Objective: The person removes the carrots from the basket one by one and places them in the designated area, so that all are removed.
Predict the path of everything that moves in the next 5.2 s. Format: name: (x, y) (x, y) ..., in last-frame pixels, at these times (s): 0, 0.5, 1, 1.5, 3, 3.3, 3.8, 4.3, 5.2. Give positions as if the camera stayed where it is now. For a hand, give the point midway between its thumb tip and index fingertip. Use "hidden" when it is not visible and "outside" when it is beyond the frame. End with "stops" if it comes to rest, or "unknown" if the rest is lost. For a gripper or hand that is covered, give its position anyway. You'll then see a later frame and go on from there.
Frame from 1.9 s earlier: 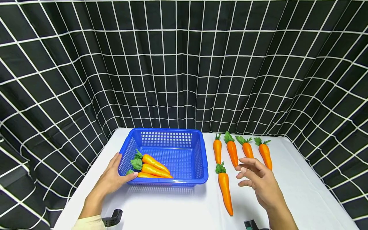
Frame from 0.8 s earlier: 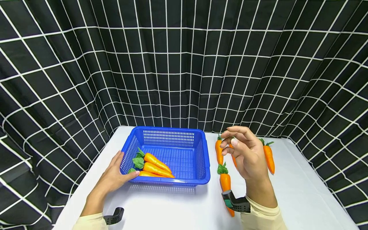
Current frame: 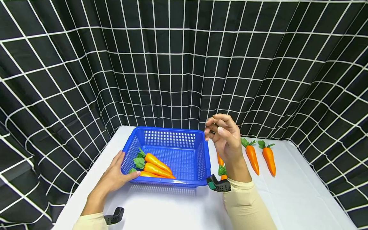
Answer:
right hand: (218, 124) (204, 122) (186, 123) (177, 128) (159, 152) (159, 154) (160, 159) (162, 164) (163, 161)

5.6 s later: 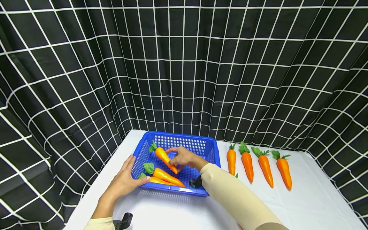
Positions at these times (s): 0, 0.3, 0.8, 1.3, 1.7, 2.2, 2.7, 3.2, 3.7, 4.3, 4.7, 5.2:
orange carrot with green leaves: (166, 159) (165, 154) (168, 145) (175, 141) (180, 141) (195, 144) (206, 147) (223, 151) (236, 155) (252, 164) (261, 173) (269, 183)
right hand: (170, 160) (170, 155) (174, 145) (181, 141) (187, 141) (202, 145) (214, 148) (231, 153) (245, 158) (260, 166) (270, 174) (277, 184)

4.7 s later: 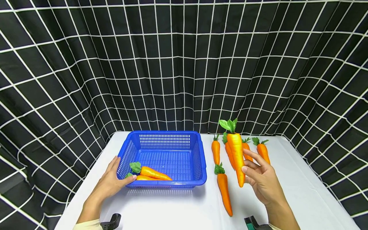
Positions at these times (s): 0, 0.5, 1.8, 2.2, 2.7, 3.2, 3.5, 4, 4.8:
orange carrot with green leaves: (237, 158) (245, 166) (247, 183) (245, 188) (244, 191) (244, 192) stops
right hand: (245, 158) (253, 167) (254, 183) (252, 189) (251, 193) stops

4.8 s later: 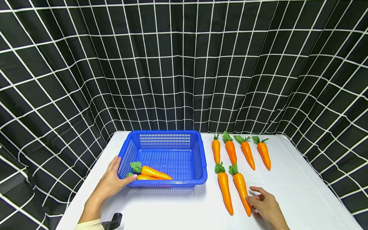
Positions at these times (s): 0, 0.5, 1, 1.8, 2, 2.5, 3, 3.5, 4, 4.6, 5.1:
orange carrot with green leaves: (242, 192) (223, 186) stops
right hand: (252, 194) (262, 184) (266, 169) (260, 155) (254, 151) (232, 141) (218, 141) (200, 136) (188, 131) (179, 129) (168, 131)

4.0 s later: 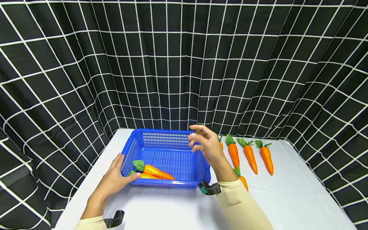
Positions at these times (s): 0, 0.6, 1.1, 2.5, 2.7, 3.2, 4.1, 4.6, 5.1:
orange carrot with green leaves: (158, 172) (158, 172) (158, 172) (158, 172) (158, 172) (158, 173) (162, 172) (161, 166) (160, 159)
right hand: (195, 132) (186, 129) (174, 131) (154, 158) (153, 164) (155, 167) (158, 168) (159, 161) (158, 152)

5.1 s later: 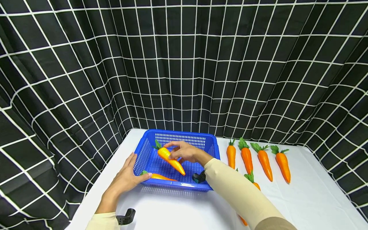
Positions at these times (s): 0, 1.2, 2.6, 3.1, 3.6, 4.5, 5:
orange carrot with green leaves: (171, 160) (179, 152) (212, 162) (229, 164) (249, 165) (280, 180) (290, 185)
right hand: (169, 154) (178, 143) (211, 148) (231, 148) (252, 149) (286, 163) (297, 169)

